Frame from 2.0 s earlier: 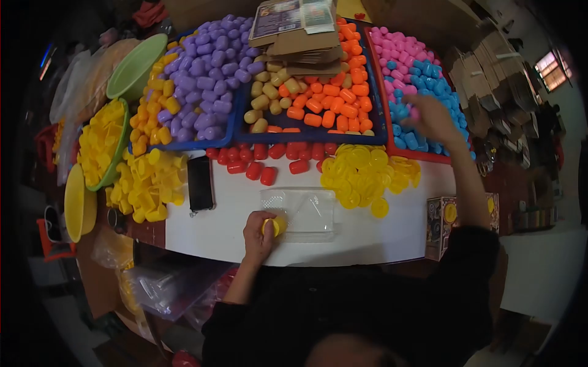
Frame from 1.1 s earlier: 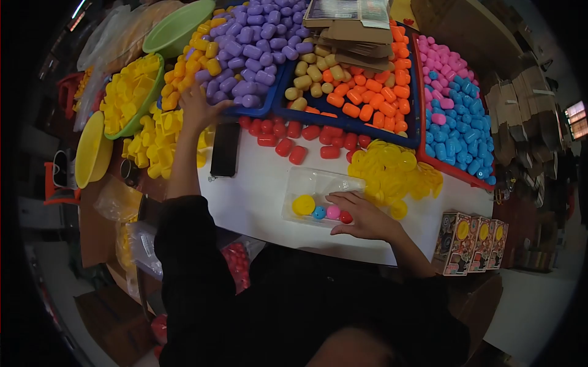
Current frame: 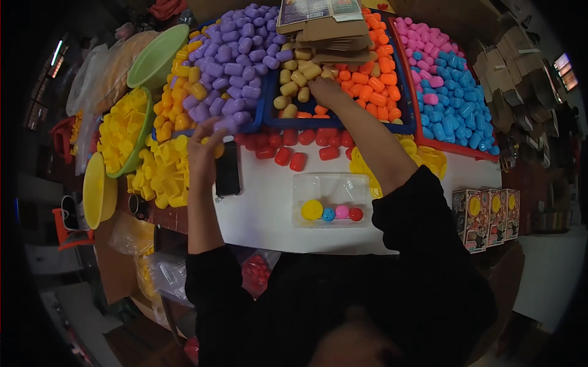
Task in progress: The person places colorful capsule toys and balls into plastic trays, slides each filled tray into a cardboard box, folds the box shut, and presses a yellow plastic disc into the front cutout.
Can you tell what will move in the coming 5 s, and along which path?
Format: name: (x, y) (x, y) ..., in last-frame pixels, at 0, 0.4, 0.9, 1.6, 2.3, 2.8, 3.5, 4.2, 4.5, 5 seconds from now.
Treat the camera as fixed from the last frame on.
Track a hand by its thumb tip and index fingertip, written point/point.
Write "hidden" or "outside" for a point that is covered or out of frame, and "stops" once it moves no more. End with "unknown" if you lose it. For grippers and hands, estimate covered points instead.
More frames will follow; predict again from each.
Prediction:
clear plastic tray: (332, 201) (332, 201) (332, 201) (332, 201) (332, 201) (332, 201) (332, 201) (332, 201) (331, 205) (338, 224)
blue capsule: (328, 215) (328, 215) (328, 215) (328, 215) (328, 215) (328, 215) (328, 215) (328, 215) (325, 220) (321, 227)
pink capsule: (342, 212) (342, 212) (342, 212) (342, 212) (342, 212) (342, 212) (342, 212) (342, 212) (330, 219) (340, 235)
red capsule: (356, 214) (356, 214) (356, 214) (356, 214) (356, 214) (356, 214) (356, 214) (356, 214) (343, 219) (350, 238)
purple capsule: (223, 127) (330, 191) (334, 204) (327, 205) (321, 205) (321, 205) (321, 205) (321, 205) (322, 209) (324, 216)
yellow capsule: (217, 147) (267, 163) (335, 186) (333, 190) (330, 193) (330, 193) (330, 193) (330, 193) (331, 197) (332, 204)
tan capsule: hidden (354, 184) (341, 206) (341, 206) (341, 206) (341, 206) (341, 206) (341, 206) (334, 205) (347, 223)
orange capsule: hidden (374, 184) (364, 201) (350, 207) (350, 207) (350, 207) (350, 207) (350, 207) (346, 205) hidden
printed cardboard toy box: (320, 11) hidden hidden (319, 5) (447, 208) (437, 234) (432, 231) (426, 236) (415, 233) (395, 230)
left hand: (223, 131)/(218, 119) (326, 191)/(330, 174) (338, 193)/(336, 176) (351, 182)/(354, 174) (404, 231)/(423, 190) (415, 263)/(431, 225) (405, 255)/(420, 241) (377, 242)/(397, 235) (310, 233)/(339, 182) (321, 246)/(356, 200)
right hand: (316, 95)/(312, 89) (359, 192)/(361, 172) (361, 210)/(363, 190) (328, 16)/(355, 5) (469, 199)/(485, 179) (440, 263)/(459, 249) (435, 260)/(455, 212) (386, 273)/(396, 246) (386, 246)/(382, 246) (363, 245)/(357, 247)

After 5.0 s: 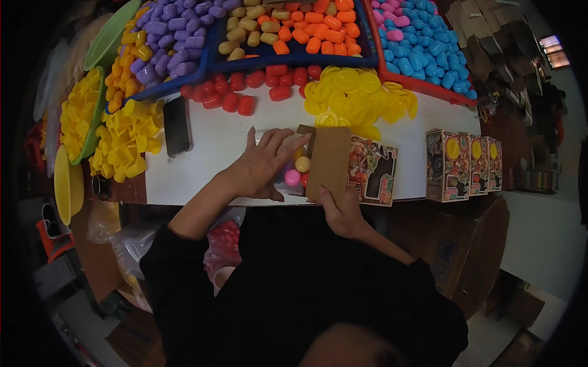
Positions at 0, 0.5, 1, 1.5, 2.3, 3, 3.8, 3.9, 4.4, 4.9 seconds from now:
clear plastic tray: (290, 165) (261, 165) (262, 163) hidden hidden hidden hidden hidden hidden hidden
printed cardboard toy box: (360, 170) (340, 170) (340, 169) (321, 176) (321, 176) (334, 160) (338, 161) (339, 159) (339, 165) (343, 173)
yellow plastic disc: hidden hidden hidden hidden hidden (369, 142) (326, 174) (325, 173) (324, 181) (334, 188)
left hand: (277, 195)/(308, 135) (241, 169)/(234, 162) (244, 167)/(245, 166) (277, 165)/(296, 171) (280, 160)/(291, 157) (314, 198)/(321, 166) (312, 190)/(316, 141) (311, 190)/(314, 144) (310, 183)/(311, 165) (280, 151)/(264, 126)
right hand: (322, 188)/(317, 191) (298, 193)/(292, 196) (297, 193)/(294, 196) (310, 212)/(312, 177) (325, 206)/(320, 180) (371, 147)/(375, 134) (332, 186)/(335, 170) (329, 186)/(334, 170) (339, 188)/(336, 180) (340, 205)/(347, 169)

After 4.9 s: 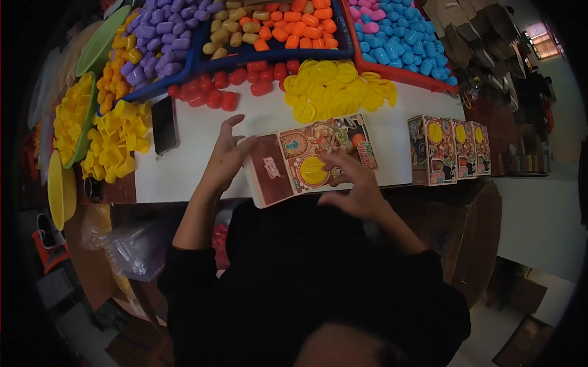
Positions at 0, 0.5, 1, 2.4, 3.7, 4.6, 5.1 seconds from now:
printed cardboard toy box: (322, 156) (362, 142) (350, 154) (495, 146) hidden hidden (492, 150)
yellow plastic disc: (313, 171) hidden hidden (508, 159) hidden hidden hidden
left hand: (259, 137)/(245, 117) (332, 127)/(327, 100) (335, 183)/(357, 134) (112, 233)/(101, 230) (458, 314)/(471, 290) (412, 120)/(437, 75) unknown
right hand: (320, 186)/(324, 150) (395, 162)/(400, 136) (363, 190)/(367, 148) (493, 169)/(508, 165) (548, 61)/(544, 63) unknown

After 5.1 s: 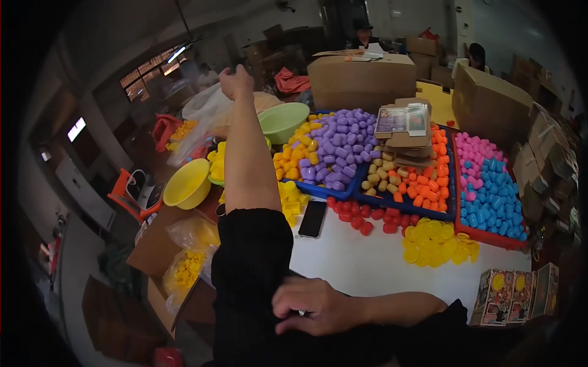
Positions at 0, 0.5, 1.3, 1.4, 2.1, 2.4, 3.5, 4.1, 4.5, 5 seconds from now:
clear plastic tray: hidden hidden hidden hidden (233, 272) (229, 268) (366, 279) (370, 273) (364, 276) (369, 263)
red capsule: hidden hidden hidden hidden hidden hidden hidden hidden (357, 222) (404, 219)
red capsule: hidden hidden hidden hidden hidden hidden (390, 227) (390, 227) (390, 227) (403, 231)
left hand: (238, 67)/(227, 70) (204, 87)/(200, 86) (252, 95)/(253, 94) (252, 94)/(254, 94) (230, 289)/(219, 281) (230, 290)/(219, 282) (285, 208)/(273, 208) (355, 271)/(357, 268) (351, 277)/(353, 275) (353, 259)/(352, 259)
right hand: (279, 333)/(286, 316) (294, 340)/(287, 335) (287, 295)/(290, 275) (289, 308)/(286, 284) (369, 320)/(367, 317) (360, 333)/(357, 330) (369, 297)/(367, 290) (365, 289)/(368, 281) (364, 239)/(360, 234) (399, 215)/(407, 211)

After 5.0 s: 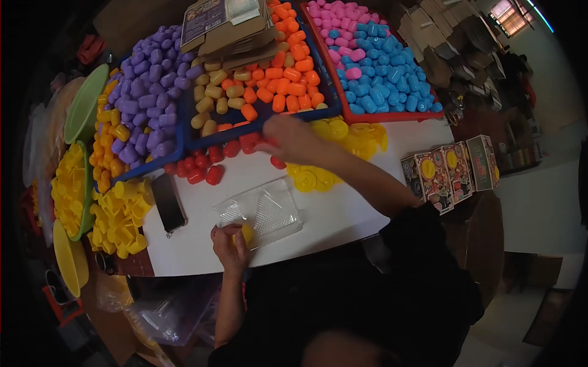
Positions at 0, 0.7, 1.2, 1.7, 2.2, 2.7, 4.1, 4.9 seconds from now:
clear plastic tray: (259, 215) (260, 211) (261, 216) (256, 213) (249, 224) stops
yellow plastic cup piece: (243, 235) (242, 231) (243, 235) (243, 233) (230, 239) stops
blue capsule: hidden hidden (289, 192) (259, 231) (248, 242) stops
pink capsule: hidden (388, 86) (304, 190) (269, 225) (261, 236) stops
red capsule: (269, 142) hidden hidden hidden (272, 229) stops
red capsule: (277, 161) (264, 169) stops
orange capsule: hidden hidden hidden hidden (242, 104) (248, 103) (276, 213) (270, 217)
tan capsule: hidden hidden hidden hidden hidden (241, 109) (258, 223) (258, 223)
purple capsule: hidden hidden hidden hidden hidden (99, 150) hidden (246, 212)
printed cardboard toy box: (221, 17) (221, 17) (221, 17) (221, 17) (221, 17) (221, 17) hidden (232, 34)
left hand: (238, 231)/(237, 231) (236, 227)/(236, 229) (240, 230)/(240, 230) (241, 230)/(236, 221) (141, 174)/(129, 167) (105, 139)/(104, 137) (257, 215)/(254, 204) (222, 122)/(187, 97)
right hand: (260, 148)/(269, 135) (375, 84)/(373, 75) (301, 199)/(285, 186) (266, 227)/(257, 220) (244, 114)/(236, 96) (249, 113)/(249, 97) (283, 234)/(279, 207) (287, 64)/(305, 33)

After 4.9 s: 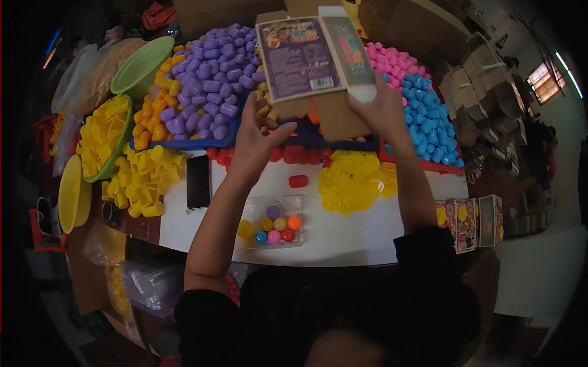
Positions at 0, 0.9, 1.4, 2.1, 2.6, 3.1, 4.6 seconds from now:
clear plastic tray: (271, 222) (271, 222) (271, 222) (271, 222) (282, 225) (290, 239) hidden
pink capsule: (274, 237) (274, 237) (274, 237) (274, 237) (277, 236) (294, 249) hidden
tan capsule: (280, 224) (280, 224) (280, 224) (280, 224) (280, 223) (300, 237) hidden
purple capsule: (273, 212) (273, 212) (273, 212) (273, 212) (275, 213) (296, 226) hidden
yellow capsule: (266, 224) (266, 224) (266, 224) (266, 224) (268, 225) (288, 236) hidden
printed cardboard toy box: (312, 57) (369, 248) (356, 251) (380, 248) (362, 242) (345, 240) (322, 245)
left hand: (288, 125)/(261, 95) (349, 284)/(350, 233) (358, 283)/(345, 254) (341, 258)/(353, 254) (260, 253)/(281, 197) (274, 257)/(301, 211) (242, 211)/(244, 203)
right hand: (349, 96)/(367, 74) (383, 268)/(404, 252) (358, 282)/(365, 237) (418, 261)/(437, 240) (335, 256)/(334, 258) (316, 256)/(314, 253) (337, 204)/(340, 198)

